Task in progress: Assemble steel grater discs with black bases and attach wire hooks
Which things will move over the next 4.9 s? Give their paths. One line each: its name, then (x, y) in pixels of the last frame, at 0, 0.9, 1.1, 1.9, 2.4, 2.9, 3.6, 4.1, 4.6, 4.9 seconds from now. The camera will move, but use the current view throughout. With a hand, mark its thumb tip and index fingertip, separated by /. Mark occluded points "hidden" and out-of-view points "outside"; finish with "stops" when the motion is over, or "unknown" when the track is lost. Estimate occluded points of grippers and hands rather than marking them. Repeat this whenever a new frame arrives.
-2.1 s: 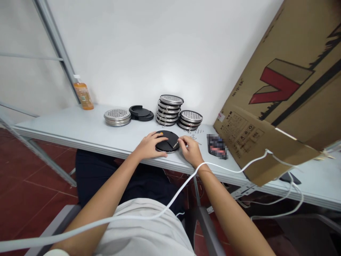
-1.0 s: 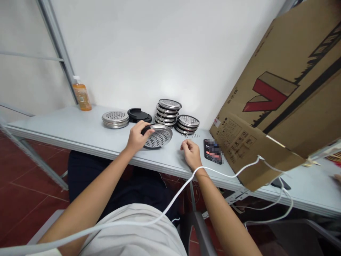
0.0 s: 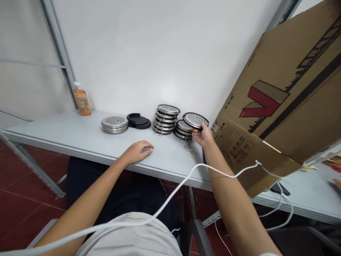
assembled steel disc with black base and hook: (196, 120) (189, 122) (189, 122) hidden hidden (187, 122) stops
perforated steel disc with red underside: (115, 122) (115, 122) (115, 122) (115, 122) (115, 122) (115, 122) (117, 122) (131, 126) (143, 142) (143, 142)
left hand: (151, 151)/(152, 150) (150, 149)/(151, 150) (150, 148)/(150, 150) (149, 148)/(150, 150) (149, 148)/(150, 150) (150, 148)/(150, 150) (120, 129)/(122, 121) (126, 131)/(131, 124) (142, 151)/(147, 144) (141, 151)/(147, 144)
right hand: (202, 122)/(197, 125) (190, 126)/(190, 130) (190, 125)/(189, 130) unknown

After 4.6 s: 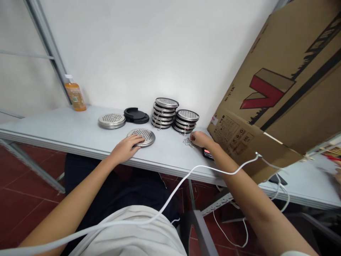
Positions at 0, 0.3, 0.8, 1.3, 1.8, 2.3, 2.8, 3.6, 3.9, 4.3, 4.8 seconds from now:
small metal wire hook: hidden hidden hidden hidden hidden (186, 148) (186, 149) (185, 148) (187, 152) (190, 158) (186, 161)
left hand: (140, 146)/(145, 140) (139, 146)/(145, 139) (139, 147)/(145, 139) (139, 147)/(145, 140) (139, 147)/(145, 140) (138, 147)/(144, 140) (139, 149)/(146, 140) (140, 148)/(145, 140) (139, 148)/(145, 140) (186, 168)/(191, 161) (183, 164)/(184, 165)
right hand: (194, 142)/(190, 141) (195, 141)/(191, 142) (194, 147)/(193, 148) (193, 146)/(191, 148) (192, 148)/(189, 148) (192, 149)/(188, 149) (193, 152)/(189, 151) (190, 149)/(186, 149) (189, 153)/(186, 152) (193, 161)/(190, 157) (190, 163)/(188, 159)

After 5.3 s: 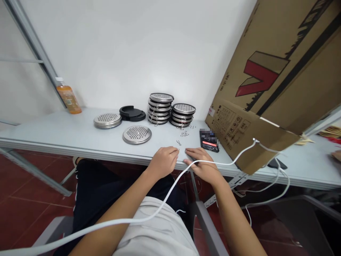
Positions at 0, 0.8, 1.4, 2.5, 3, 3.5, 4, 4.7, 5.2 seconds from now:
small metal wire hook: (178, 151) (181, 148) (180, 143) (180, 145) (179, 146) (179, 148) (179, 148) (180, 146) (182, 145)
left hand: (178, 157)/(182, 154) (178, 149)/(181, 149) (179, 146)/(179, 150) (178, 147)/(177, 151) stops
right hand: (185, 159)/(184, 152) (184, 147)/(184, 150) (181, 140)/(181, 142) (180, 146)/(181, 147) (179, 150)/(179, 148) (179, 151)/(180, 147) (179, 151)/(180, 148) (182, 146)/(183, 146) (185, 143)/(186, 142)

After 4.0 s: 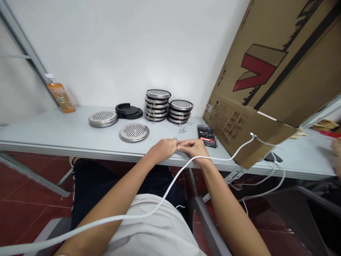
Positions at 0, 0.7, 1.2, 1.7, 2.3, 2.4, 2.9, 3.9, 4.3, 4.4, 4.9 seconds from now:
perforated steel disc with red underside: (134, 132) (134, 132) (134, 132) (134, 132) (134, 132) (134, 132) (134, 132) (135, 131) (130, 127) (128, 122) (140, 121)
small metal wire hook: (177, 144) (178, 143) (180, 142) (180, 143) (180, 142) stops
left hand: (176, 144)/(174, 149) (176, 144)/(174, 148) (176, 146)/(174, 150) (177, 147)/(174, 150) (177, 146)/(175, 151) (177, 146)/(174, 151) (177, 147)/(174, 151) (148, 139)/(140, 122) (135, 129)/(134, 124) (126, 120)/(126, 123) (129, 119)/(135, 120)
right hand: (177, 147)/(178, 145) (180, 142)/(181, 142) (183, 139)/(183, 139) (182, 140)/(183, 139) (183, 140)/(183, 140) (183, 140)/(183, 140) (182, 140)/(183, 140) (185, 138)/(188, 141) (186, 137)/(189, 139) (185, 138)/(188, 139) (183, 139)/(183, 137)

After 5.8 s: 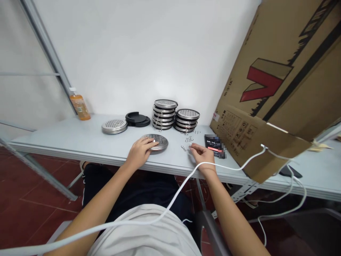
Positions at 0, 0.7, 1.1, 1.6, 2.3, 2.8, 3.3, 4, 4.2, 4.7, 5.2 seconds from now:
perforated steel disc with red underside: (154, 143) (151, 140) (151, 140) (171, 144) (166, 149) (164, 150) (162, 150) (156, 144) stops
round black plastic base: (137, 119) (138, 118) (134, 112) (141, 144) (156, 149) (159, 152) (160, 153) (153, 146) (152, 146) (154, 146) (155, 147)
left hand: (150, 148)/(158, 141) (131, 122)/(135, 117) (129, 119)/(130, 116) (134, 153)/(138, 150) (156, 161)/(153, 132) (158, 163)/(154, 133) (158, 160)/(160, 139) (151, 140)/(151, 140) (150, 140)/(150, 140) (150, 141)/(151, 141) (158, 164)/(160, 143)
right hand: (189, 148)/(189, 147) (182, 144)/(180, 139) (145, 154)/(152, 134) (167, 154)/(174, 140) (163, 164)/(167, 144) (172, 164)/(172, 139) (164, 165)/(169, 143) (190, 145)/(188, 141) (186, 147)/(185, 146) (189, 145)/(190, 146) (194, 142)/(195, 136)

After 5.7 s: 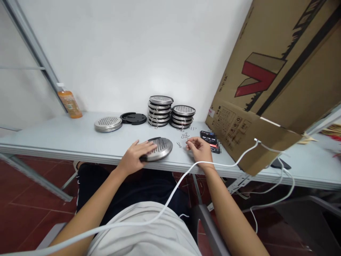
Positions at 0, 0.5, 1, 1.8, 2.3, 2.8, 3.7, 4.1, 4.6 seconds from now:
perforated steel disc with red underside: (158, 149) (155, 131) (163, 141) (158, 142) (165, 146) stops
round black plastic base: (155, 151) (155, 128) (163, 139) (158, 140) (165, 143) stops
small metal wire hook: (188, 144) (183, 145) (184, 143) (180, 146) (171, 148) (168, 152) stops
left hand: (150, 156)/(154, 145) (143, 122)/(150, 123) (156, 128)/(155, 129) (171, 146)/(164, 136) (158, 153)/(169, 146) (166, 155)/(167, 144) (171, 155)/(172, 147) stops
right hand: (187, 141)/(188, 141) (182, 146)/(184, 145) (185, 143)/(183, 144) (182, 147)/(180, 146) (174, 148)/(173, 148) (172, 151)/(171, 151) (175, 153)/(170, 154) stops

